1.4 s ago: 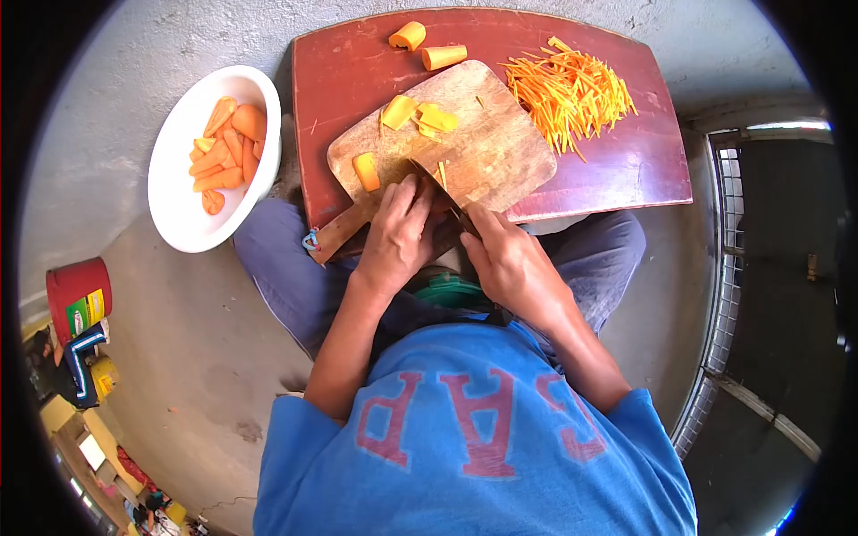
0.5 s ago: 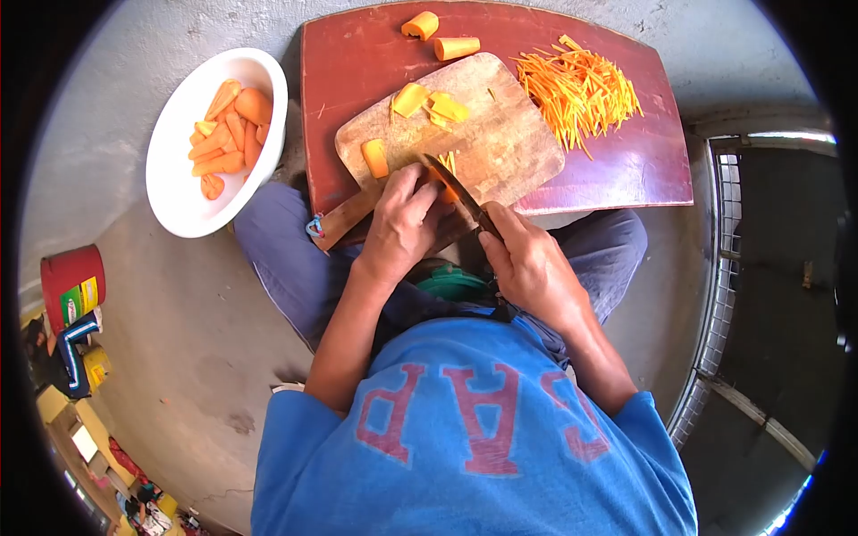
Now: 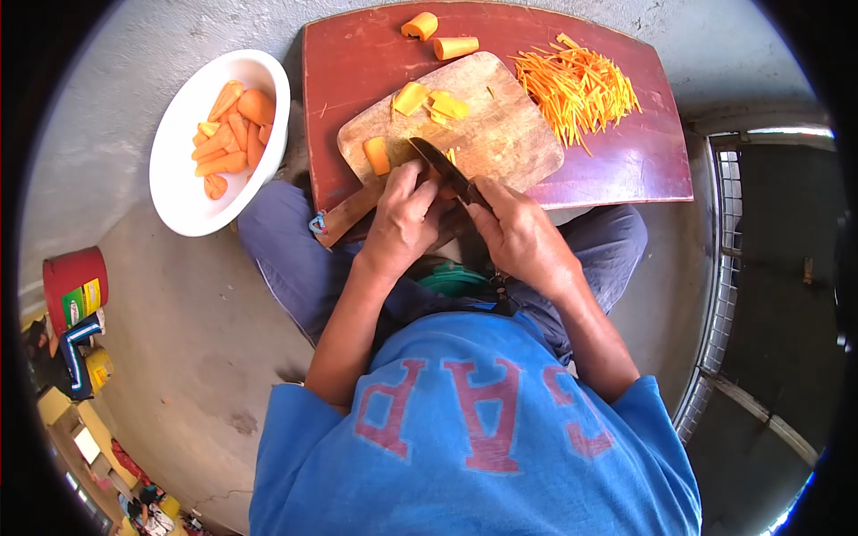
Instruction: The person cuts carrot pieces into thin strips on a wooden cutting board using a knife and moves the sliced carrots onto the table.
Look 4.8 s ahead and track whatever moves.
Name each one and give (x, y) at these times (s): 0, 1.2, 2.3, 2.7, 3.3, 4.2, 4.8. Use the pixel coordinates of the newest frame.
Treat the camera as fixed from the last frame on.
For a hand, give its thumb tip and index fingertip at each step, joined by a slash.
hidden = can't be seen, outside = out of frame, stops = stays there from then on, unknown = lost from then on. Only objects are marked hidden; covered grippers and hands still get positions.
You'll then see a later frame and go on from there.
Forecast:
dark patterned cleaver: (441, 166) (446, 182) (443, 182) (446, 184) (432, 174) (435, 176) (443, 180)
left hand: (442, 200)/(446, 181) (443, 206)/(448, 189) (449, 215)/(447, 198) (441, 208)/(445, 196) (453, 218)/(450, 199) (449, 215)/(448, 194) (440, 209)/(448, 195)
right hand: (474, 213)/(478, 195) (478, 232)/(486, 217) (471, 228)/(478, 212) (476, 231)/(483, 215) (463, 224)/(470, 208) (466, 223)/(471, 209) (473, 230)/(476, 210)

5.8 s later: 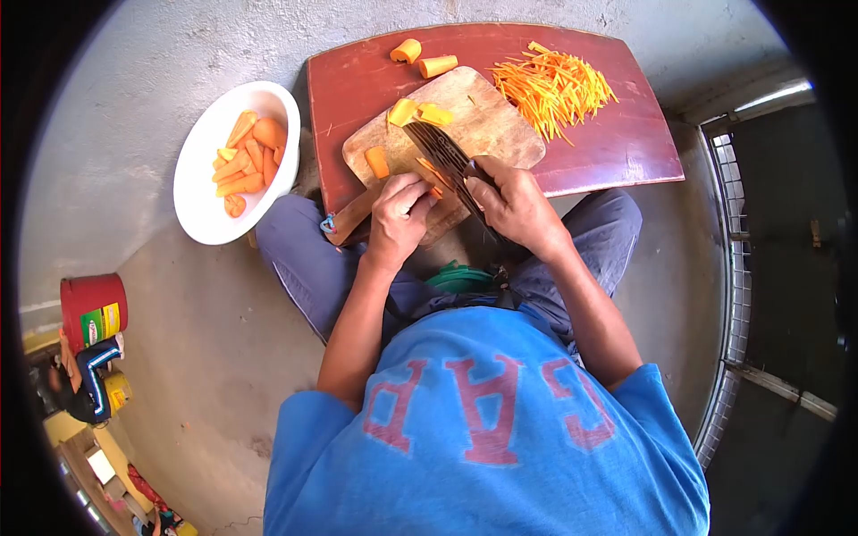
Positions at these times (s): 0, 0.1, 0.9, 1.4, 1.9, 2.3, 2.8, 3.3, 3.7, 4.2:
dark patterned cleaver: (444, 157) (444, 155) (437, 180) (441, 174) (506, 140) (535, 97) (531, 87) (508, 124) (502, 136) (479, 139)
stack of carrot slices: (401, 113) (401, 113) (401, 113) (401, 113) (401, 113) (401, 113) (401, 113) (401, 113) (399, 121) (398, 157)
left hand: (429, 196)/(429, 185) (428, 192)/(427, 182) (431, 201)/(433, 188) (414, 185)/(417, 180) (417, 190)/(417, 186) (423, 189)/(421, 185) (425, 179)/(421, 175) (391, 143)/(385, 111) (406, 133)/(393, 114) (399, 139)/(391, 140)
right hand: (468, 186)/(472, 177) (469, 184)/(472, 175) (457, 211)/(468, 207) (470, 210)/(475, 200) (533, 150)/(531, 155) (550, 106)/(551, 120) (552, 105)/(549, 116) (528, 132)/(525, 146) (522, 148)/(519, 155) (502, 165)/(502, 167)

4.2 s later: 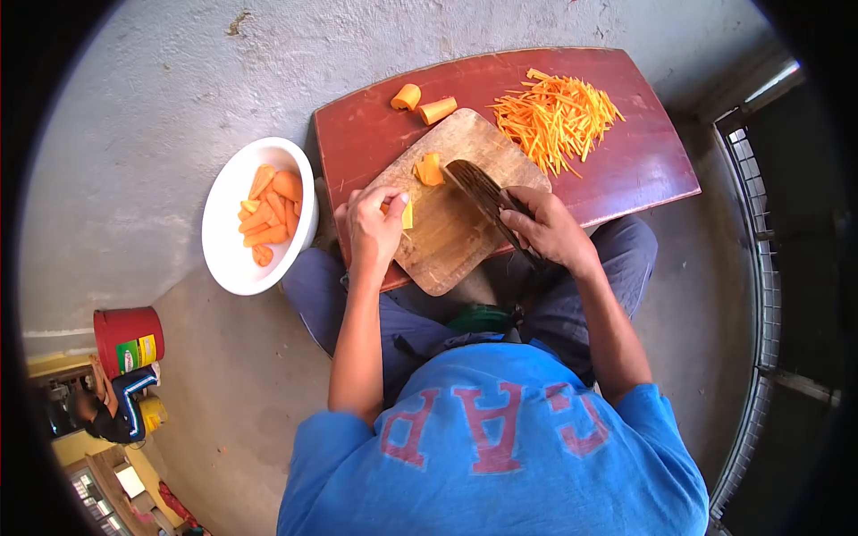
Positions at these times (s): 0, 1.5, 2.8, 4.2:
dark patterned cleaver: (479, 190) (486, 193) (456, 229) (439, 219)
stack of carrot slices: (405, 213) (435, 210) (442, 217) hidden
left hand: (404, 196)/(397, 197) (439, 219)/(432, 208) (445, 235)/(440, 215) (433, 237)/(436, 221)
right hand: (502, 215)/(504, 216) (509, 226)/(514, 223) (484, 275)/(482, 245) (465, 256)/(467, 240)

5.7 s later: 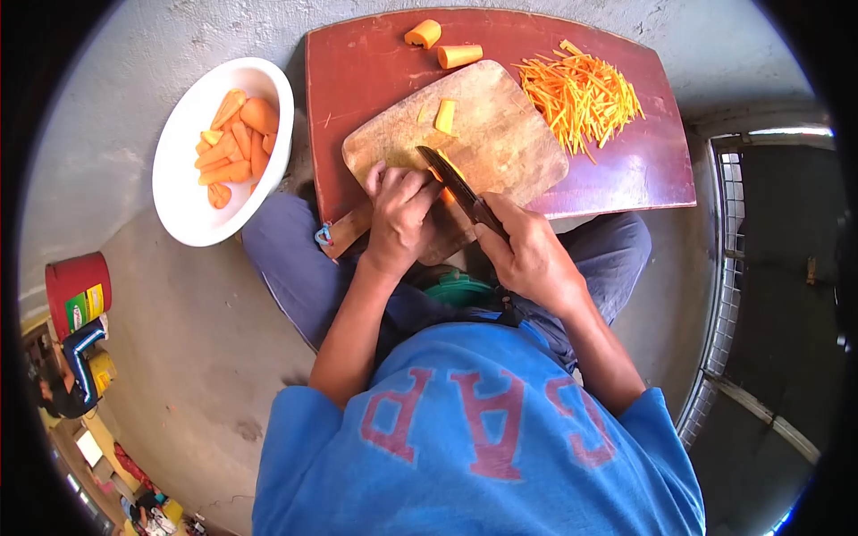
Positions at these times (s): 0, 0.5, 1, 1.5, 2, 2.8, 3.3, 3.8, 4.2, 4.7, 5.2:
dark patterned cleaver: (450, 180) (446, 184) (439, 175) (440, 180) (446, 186) (451, 209) (571, 133) (505, 146) (478, 140) (486, 176) (470, 163)
stack of carrot slices: (444, 193) (445, 198) (442, 195) (439, 192) (436, 189) (447, 168) hidden hidden hidden hidden hidden
flat carrot slices: (445, 117) (445, 117) (445, 117) (445, 117) (445, 117) (445, 117) (445, 117) (447, 117) (449, 130) (453, 148) hidden
left hand: (427, 201)/(441, 185) (425, 202)/(442, 185) (424, 203)/(445, 185) (424, 202)/(439, 184) (422, 204)/(429, 191) (412, 191)/(412, 178) (419, 214)/(419, 190) (440, 140)/(438, 103) (456, 154)/(451, 131) (452, 179)/(457, 164) (449, 182)/(452, 172)
right hand: (480, 231)/(482, 213) (472, 228)/(477, 213) (466, 221)/(470, 205) (470, 224)/(475, 211) (478, 233)/(478, 214) (482, 248)/(486, 242) (586, 148)/(587, 160) (517, 179)/(520, 176) (508, 177)/(511, 173) (509, 222)/(513, 209) (491, 213)/(496, 194)

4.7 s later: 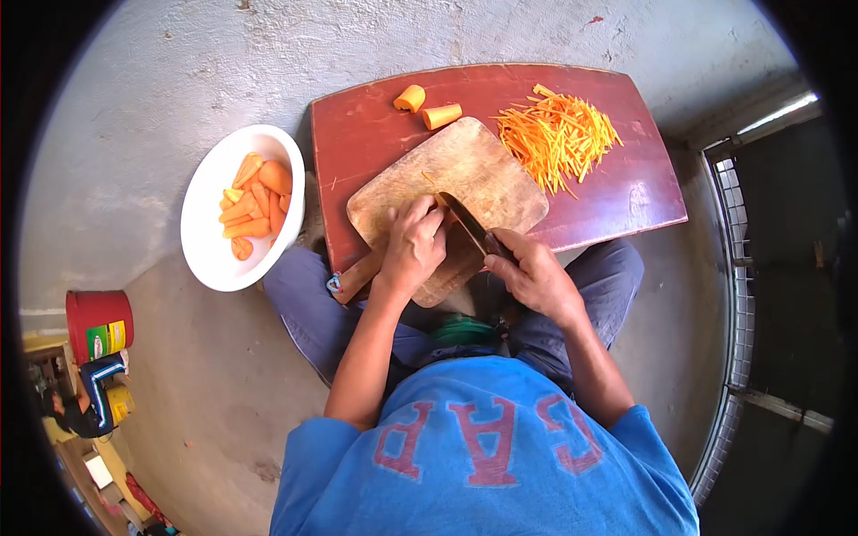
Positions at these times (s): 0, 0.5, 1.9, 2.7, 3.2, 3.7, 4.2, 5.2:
dark patterned cleaver: (465, 222) (450, 213) (450, 218) (464, 212) (516, 167) (479, 173) (462, 232) (442, 230)
short carrot chunk: (418, 252) (418, 252) (418, 252) (418, 252) (416, 245) (421, 247) (427, 241) (434, 240)
flat carrot slices: (440, 201) hidden (445, 224) (437, 202) hidden hidden hidden hidden
left hand: (442, 229)/(444, 215) (439, 232)/(440, 222) (432, 229)/(439, 219) (418, 207)/(421, 197) (417, 256)/(414, 229) (428, 264)/(428, 234) (430, 257)/(430, 227) (434, 241)/(434, 230)
right hand: (488, 261)/(492, 249) (471, 254)/(475, 237) (468, 251)/(471, 240) (485, 245)/(492, 242) (533, 178)/(533, 191) (502, 179)/(500, 187) (489, 269)/(495, 266) (466, 269)/(470, 258)

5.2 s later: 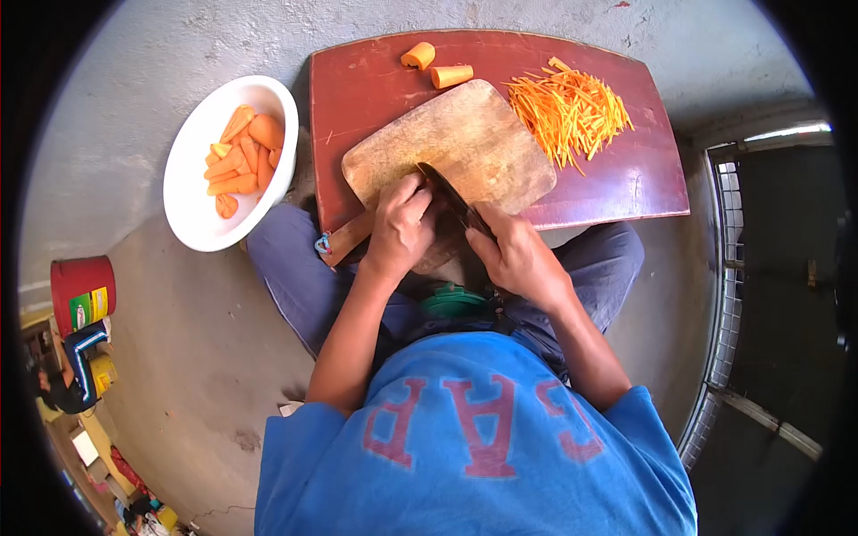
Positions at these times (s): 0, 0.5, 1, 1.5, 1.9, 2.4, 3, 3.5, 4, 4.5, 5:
dark patterned cleaver: (446, 192) (441, 192) (432, 181) (430, 182) (422, 177) (430, 187) (426, 178) (424, 184) (449, 195) (585, 128) (588, 155)
left hand: (435, 204)/(436, 192) (424, 204)/(434, 195) (426, 204)/(435, 193) (426, 203)/(435, 194) (420, 208)/(428, 199) (421, 202)/(427, 197) (422, 202)/(427, 197) (422, 201)/(426, 197) (413, 200)/(414, 199) (446, 186)/(446, 177) (567, 116)/(566, 93)
right hand: (470, 236)/(474, 224) (465, 231)/(468, 215) (457, 220)/(465, 208) (457, 220)/(465, 213) (452, 212)/(459, 206) (457, 224)/(462, 215) (455, 215)/(461, 205) (452, 214)/(458, 205) (474, 213)/(478, 220) (583, 139)/(586, 129) (597, 199)/(595, 176)

